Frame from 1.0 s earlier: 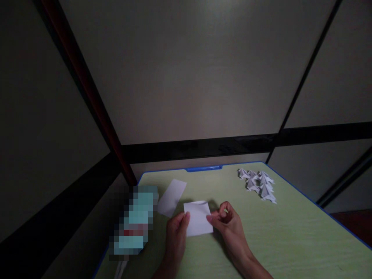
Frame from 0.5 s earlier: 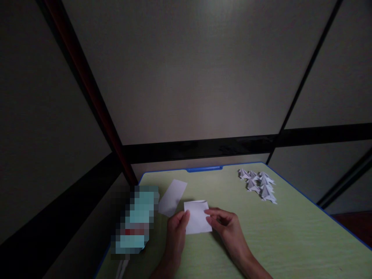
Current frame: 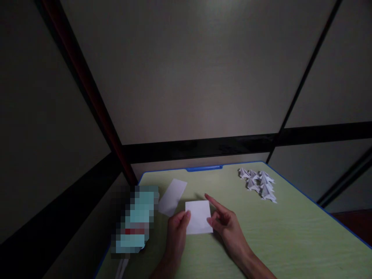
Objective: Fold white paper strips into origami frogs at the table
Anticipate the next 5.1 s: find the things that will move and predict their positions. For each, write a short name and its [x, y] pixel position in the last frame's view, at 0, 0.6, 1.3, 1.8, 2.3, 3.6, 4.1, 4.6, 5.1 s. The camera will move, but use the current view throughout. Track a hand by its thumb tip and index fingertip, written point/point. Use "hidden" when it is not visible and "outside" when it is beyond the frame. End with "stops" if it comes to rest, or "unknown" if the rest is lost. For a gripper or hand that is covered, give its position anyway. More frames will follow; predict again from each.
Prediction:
white folded paper strip: [199, 217] [210, 249] [197, 226] [217, 259] [230, 244] [196, 235] [198, 237] [196, 225] [199, 225]
left hand: [192, 211]/[191, 224] [207, 225]/[202, 236] [189, 211]/[184, 225] [207, 232]/[201, 244] [205, 233]/[204, 242] [192, 210]/[187, 225] [198, 215]/[196, 224] [194, 211]/[190, 219] [194, 211]/[191, 218]
right hand: [207, 219]/[207, 197] [206, 222]/[210, 232] [218, 208]/[220, 218] [204, 229]/[211, 240] [220, 211]/[230, 224] [210, 222]/[210, 227] [207, 231]/[205, 239] [206, 237]/[205, 240] [209, 237]/[205, 235]

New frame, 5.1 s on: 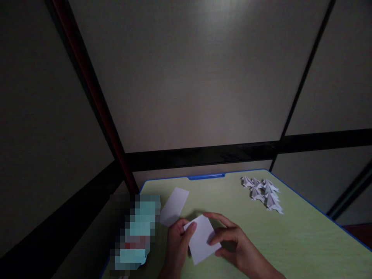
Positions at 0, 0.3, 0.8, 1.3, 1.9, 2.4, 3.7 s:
white folded paper strip: [202, 239] [202, 239] [204, 236] [207, 233] stops
left hand: [197, 223]/[194, 230] [198, 224]/[195, 233] [206, 230]/[200, 240] [199, 224]/[203, 228] [208, 230]/[209, 232] [208, 229]/[207, 233] unknown
right hand: [213, 253]/[209, 249] [215, 247]/[211, 250] [213, 232]/[215, 240] [212, 226]/[217, 235] stops

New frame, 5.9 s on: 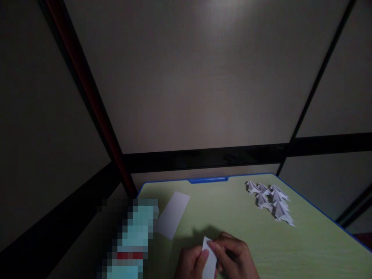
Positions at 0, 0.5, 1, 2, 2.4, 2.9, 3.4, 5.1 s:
white folded paper strip: [209, 259] [213, 267] [203, 266] [200, 249] outside outside outside [212, 246]
right hand: [208, 242]/[213, 268] [210, 242]/[219, 258] [203, 251]/[209, 274] [210, 249]/[214, 272] [211, 257]/[220, 272] [219, 260]/[223, 266] [225, 263]/[226, 270] [226, 232]/[225, 240]

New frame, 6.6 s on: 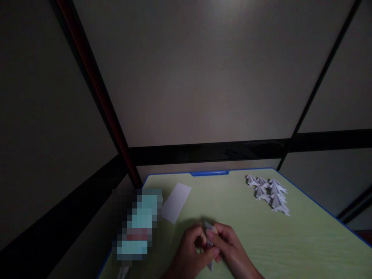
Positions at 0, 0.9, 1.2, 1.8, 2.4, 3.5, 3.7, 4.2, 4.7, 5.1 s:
white folded paper strip: [209, 242] [210, 249] [210, 250] [209, 250] [209, 251] [203, 230] [203, 228] [203, 230] [205, 224] [204, 221]
left hand: [213, 248]/[204, 248] [214, 250]/[215, 254] [213, 250]/[212, 253] [209, 246]/[210, 252] [209, 246]/[210, 254] [203, 227]/[197, 222] [203, 225]/[199, 221] [204, 225]/[206, 234] [195, 217]/[198, 225] [192, 214]/[195, 222]
right hand: [207, 231]/[211, 245] [208, 239]/[219, 248] [208, 240]/[217, 248] [208, 240]/[215, 247] [210, 242]/[215, 248] [210, 223]/[217, 232] [211, 222]/[217, 229] [207, 229]/[208, 216] [217, 221]/[219, 208] [218, 219]/[221, 208]

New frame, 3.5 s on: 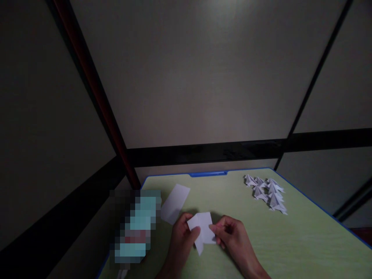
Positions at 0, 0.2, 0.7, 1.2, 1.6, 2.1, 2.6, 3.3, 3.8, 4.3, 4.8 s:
white folded paper strip: [202, 230] [202, 229] [203, 230] [204, 225] [203, 221] [195, 225] [204, 235] [206, 233] [207, 234] [211, 238] [212, 239]
left hand: [202, 227]/[196, 222] [202, 225]/[198, 221] [203, 226]/[205, 235] [194, 217]/[197, 226] [191, 215]/[194, 223] [192, 216]/[195, 224] [201, 223]/[204, 232] [205, 229]/[208, 225] [204, 227]/[206, 240] [203, 231]/[210, 228] [205, 234]/[210, 234]
right hand: [209, 223]/[216, 233] [209, 222]/[216, 229] [206, 230]/[207, 216] [216, 221]/[217, 208] [217, 219]/[220, 208] [214, 222]/[207, 231] [206, 234]/[205, 228] [208, 225]/[209, 227] [214, 219]/[212, 231] [217, 216]/[216, 233] [219, 217]/[217, 232]

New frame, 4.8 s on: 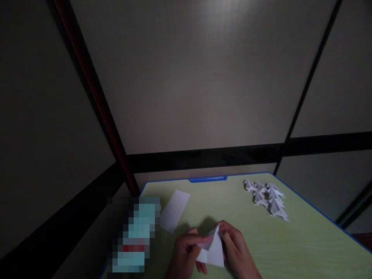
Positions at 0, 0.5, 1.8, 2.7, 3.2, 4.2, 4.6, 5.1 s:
white folded paper strip: [213, 249] [206, 246] [198, 248] [200, 246] [199, 245] [204, 241] [208, 239] [209, 244]
left hand: [205, 243]/[210, 243] [207, 237]/[209, 242] [192, 227]/[194, 234] [194, 227]/[195, 234] [191, 225]/[192, 232] [201, 235]/[202, 230] [207, 240]/[208, 235] [207, 242]/[210, 246]
right hand: [219, 225]/[217, 240] [209, 234]/[214, 242] [209, 256]/[196, 240] [215, 258]/[204, 245] [213, 260]/[201, 249] [213, 243]/[202, 239] [217, 228]/[210, 240] [217, 225]/[216, 237]

